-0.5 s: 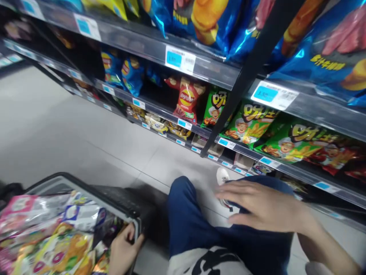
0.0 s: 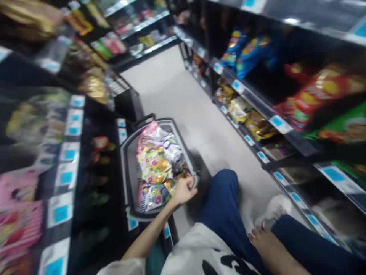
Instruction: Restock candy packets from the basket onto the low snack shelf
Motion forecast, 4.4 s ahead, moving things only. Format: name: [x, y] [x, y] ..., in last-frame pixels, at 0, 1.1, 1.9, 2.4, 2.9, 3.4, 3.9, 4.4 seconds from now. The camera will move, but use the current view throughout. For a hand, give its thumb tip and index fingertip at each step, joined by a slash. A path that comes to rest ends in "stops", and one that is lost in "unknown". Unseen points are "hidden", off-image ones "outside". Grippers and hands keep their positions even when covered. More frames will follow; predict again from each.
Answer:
blue and white candy packet: hidden hidden [254, 167] [256, 172] [252, 171] [253, 171] [239, 163] [241, 162]
left hand: [193, 190]/[187, 189] [162, 157]/[165, 157] [243, 162]/[247, 160] [251, 188]/[250, 161] [248, 189]/[250, 161] [250, 190]/[252, 163] [227, 153]/[245, 159] [231, 156]/[247, 159]
right hand: [259, 244]/[248, 236] [247, 203]/[243, 200] [256, 178]/[257, 174] [267, 182]/[253, 185] [258, 183]/[248, 183] [247, 188]/[245, 184] [235, 209]/[223, 195] [243, 215]/[241, 211]

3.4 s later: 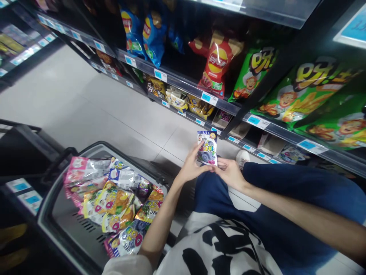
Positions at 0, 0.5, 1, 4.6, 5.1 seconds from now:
blue and white candy packet: [208, 148] [191, 149] [193, 148] [316, 207] [315, 206]
left hand: [212, 166]/[204, 142] [176, 146]/[196, 143] [180, 148]/[198, 142] unknown
right hand: [209, 166]/[208, 163] [211, 189]/[196, 185] [221, 188]/[218, 185] [331, 216]/[330, 221] [325, 214]/[316, 212]

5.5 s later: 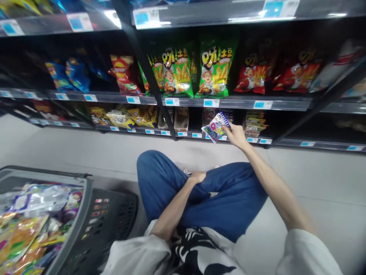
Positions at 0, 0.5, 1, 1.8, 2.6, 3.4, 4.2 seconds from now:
blue and white candy packet: [217, 128] [207, 141] [205, 143] [192, 139] [202, 144] [225, 124] [223, 124]
left hand: [210, 179]/[206, 178] [196, 141]/[201, 147] [203, 152]/[201, 138] [186, 137]/[201, 142] [204, 150]/[198, 136] [225, 136]/[226, 135] [220, 139]/[222, 135]
right hand: [223, 128]/[227, 133] [208, 130]/[210, 134] [208, 135]/[209, 138] [203, 137]/[200, 143] [202, 146]/[205, 144] [232, 126]/[229, 124] [220, 128]/[218, 127]

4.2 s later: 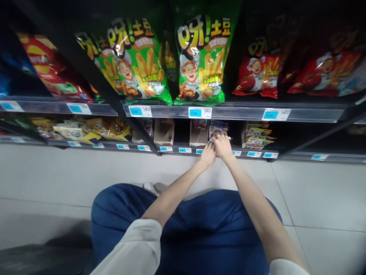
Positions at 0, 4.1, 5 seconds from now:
right hand: [214, 141]/[212, 139] [187, 175]/[186, 174] [181, 161]/[184, 156]

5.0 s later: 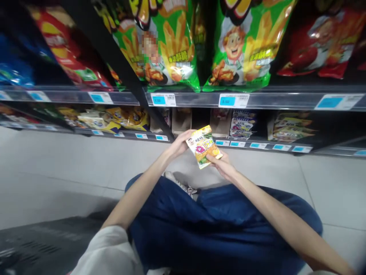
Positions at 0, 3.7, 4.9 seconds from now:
yellow candy packet: [204, 147] outside [288, 136]
right hand: [207, 156]/[207, 149] [317, 151]/[318, 144] [284, 136]/[285, 132]

